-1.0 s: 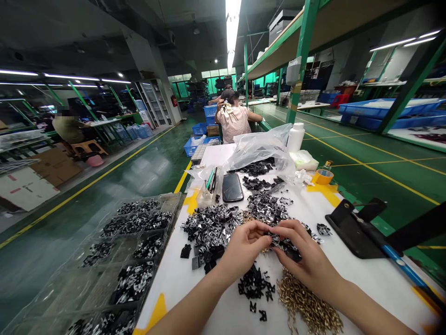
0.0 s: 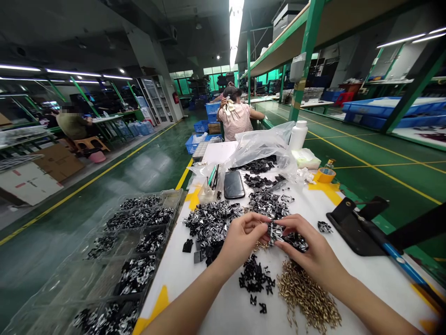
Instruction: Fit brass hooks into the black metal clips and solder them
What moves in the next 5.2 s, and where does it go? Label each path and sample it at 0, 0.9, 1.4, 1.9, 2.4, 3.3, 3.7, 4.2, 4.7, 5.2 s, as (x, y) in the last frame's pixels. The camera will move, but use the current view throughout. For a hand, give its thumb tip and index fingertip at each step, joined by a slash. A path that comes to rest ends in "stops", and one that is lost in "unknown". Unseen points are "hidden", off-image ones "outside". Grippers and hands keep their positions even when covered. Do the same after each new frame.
black metal clip: (275, 230) (299, 244) hidden hidden hidden hidden hidden hidden hidden hidden
black metal clip: hidden hidden hidden hidden hidden (239, 219) (260, 218) (262, 221) (258, 224) (248, 210)
left hand: (269, 226)/(272, 223) (242, 208)/(246, 205) (224, 237)/(231, 233) (227, 239)/(238, 235) (238, 219)/(242, 217) (244, 211)/(245, 209) (261, 217)/(262, 212) (260, 216)/(262, 214) (258, 219)/(264, 219) (246, 210)/(252, 207)
right hand: (281, 241)/(276, 225) (298, 232)/(295, 220) (300, 241)/(295, 214) (252, 263)/(242, 256) (220, 265)/(217, 270) (271, 239)/(265, 240) (267, 234)/(264, 233) (267, 236)/(264, 238) (264, 237)/(263, 239) (249, 263)/(252, 267)

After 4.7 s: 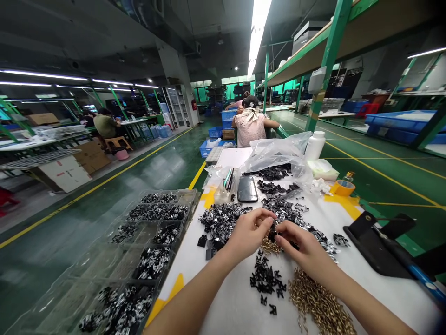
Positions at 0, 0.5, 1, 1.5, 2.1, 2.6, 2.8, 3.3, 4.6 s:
black metal clip: (272, 224) (265, 209) (256, 203) (286, 226) (284, 232) (282, 236) (281, 234) (285, 236) (285, 231)
left hand: (273, 219)/(278, 220) (263, 208)/(269, 207) (255, 204)/(254, 200) (291, 239)/(288, 223) (288, 234)/(288, 228) (282, 234)/(287, 229) (283, 232)/(284, 227) (287, 237)/(291, 231) (289, 233)/(290, 226)
right hand: (278, 238)/(276, 239) (262, 260)/(264, 264) (255, 252)/(250, 251) (297, 230)/(296, 226) (290, 244)/(283, 239) (289, 242)/(286, 243) (289, 242)/(287, 244) (295, 240)/(290, 232) (294, 241)/(284, 230)

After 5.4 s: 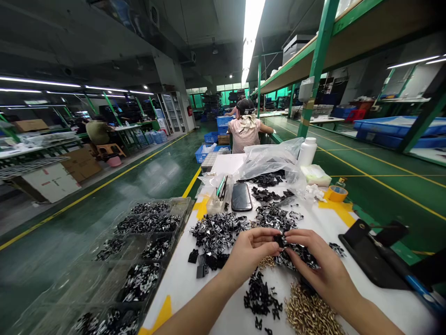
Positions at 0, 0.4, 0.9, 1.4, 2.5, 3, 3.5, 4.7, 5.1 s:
blue-handled soldering iron: (415, 284) (415, 284) (415, 284) (415, 284) (421, 278) (445, 324) hidden (395, 316) (395, 319)
black metal clip: (281, 240) (282, 240) (283, 240) (281, 242) (279, 245) (282, 249) (284, 256) (289, 262) (289, 260)
left hand: (283, 247)/(282, 235) (285, 251)/(282, 235) (287, 252)/(282, 237) (278, 239)/(281, 236) (281, 249)/(270, 237) (285, 254)/(273, 244) (286, 261)/(277, 254) (288, 268)/(274, 260) (289, 267)/(275, 260)
right hand: (293, 253)/(287, 244) (293, 254)/(287, 248) (294, 254)/(287, 248) (295, 251)/(287, 244) (436, 277)/(400, 258) (431, 297)/(404, 294) unknown

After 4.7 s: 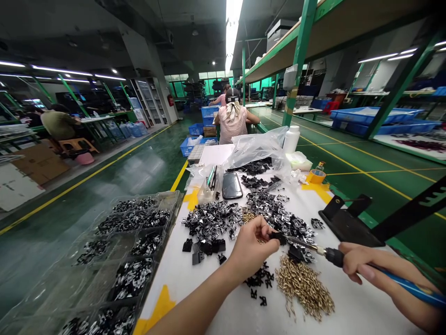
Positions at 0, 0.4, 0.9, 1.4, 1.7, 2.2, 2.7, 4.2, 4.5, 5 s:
blue-handled soldering iron: (362, 267) (363, 269) (359, 271) (359, 272) (360, 272) (365, 270) (367, 270) (367, 275) (366, 275) (402, 255)
black metal clip: (279, 237) (278, 236) (277, 235) (278, 235) (278, 236) (280, 238) (276, 234) (280, 237) (278, 235) (272, 228)
left hand: (278, 243)/(265, 238) (278, 242)/(266, 238) (280, 242)/(267, 237) (280, 243)/(268, 238) (280, 243)/(268, 239) (282, 246)/(267, 240) (278, 240)/(263, 235) (282, 239)/(267, 236) (280, 236)/(267, 235) (277, 230)/(268, 226)
right hand: (353, 265)/(354, 284) (357, 267)/(353, 285) (350, 272)/(349, 286) (350, 273)/(349, 288) (352, 271)/(352, 288) (359, 267)/(356, 288) (359, 271)/(355, 285) (362, 274)/(353, 290) (360, 277)/(356, 290) (388, 250)/(370, 243)

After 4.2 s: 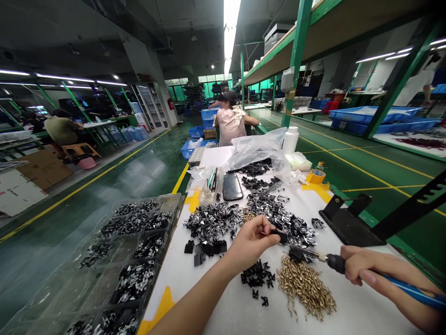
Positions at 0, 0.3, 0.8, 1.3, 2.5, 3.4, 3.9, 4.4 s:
blue-handled soldering iron: (364, 272) (365, 272) (402, 253) (376, 247) (384, 241) stops
black metal clip: (279, 236) (278, 235) (272, 228) (265, 226) (258, 218) (264, 220) (263, 219) (270, 223)
left hand: (282, 239)/(268, 236) (280, 236)/(267, 235) (277, 230)/(268, 227) (270, 221)/(266, 219) (263, 224)/(266, 210) (263, 218)/(265, 210) (264, 223)/(268, 212) (277, 230)/(274, 219)
right hand: (360, 271)/(353, 289) (359, 275)/(357, 289) (389, 249)/(370, 242) (371, 246)/(361, 237) (282, 230)/(279, 235) (314, 217)/(308, 217) (301, 208)/(292, 204) (290, 204)/(290, 204)

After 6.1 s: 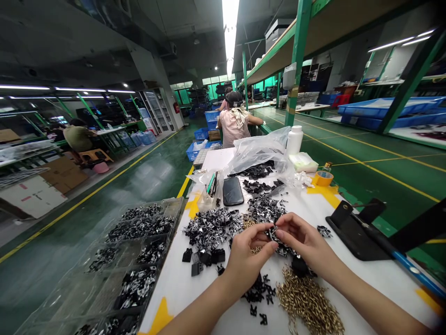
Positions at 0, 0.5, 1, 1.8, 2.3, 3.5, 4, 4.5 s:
left hand: (277, 242)/(274, 226) (268, 234)/(268, 221) (268, 236)/(269, 221) (272, 242)/(274, 226) (272, 238)/(272, 226) (265, 232)/(266, 230) (266, 233)/(266, 232) (266, 233)/(264, 233)
right hand: (278, 231)/(277, 226) (278, 236)/(274, 226) (282, 236)/(276, 228) (281, 243)/(278, 237) (278, 239)/(271, 227) (280, 244)/(270, 230) stops

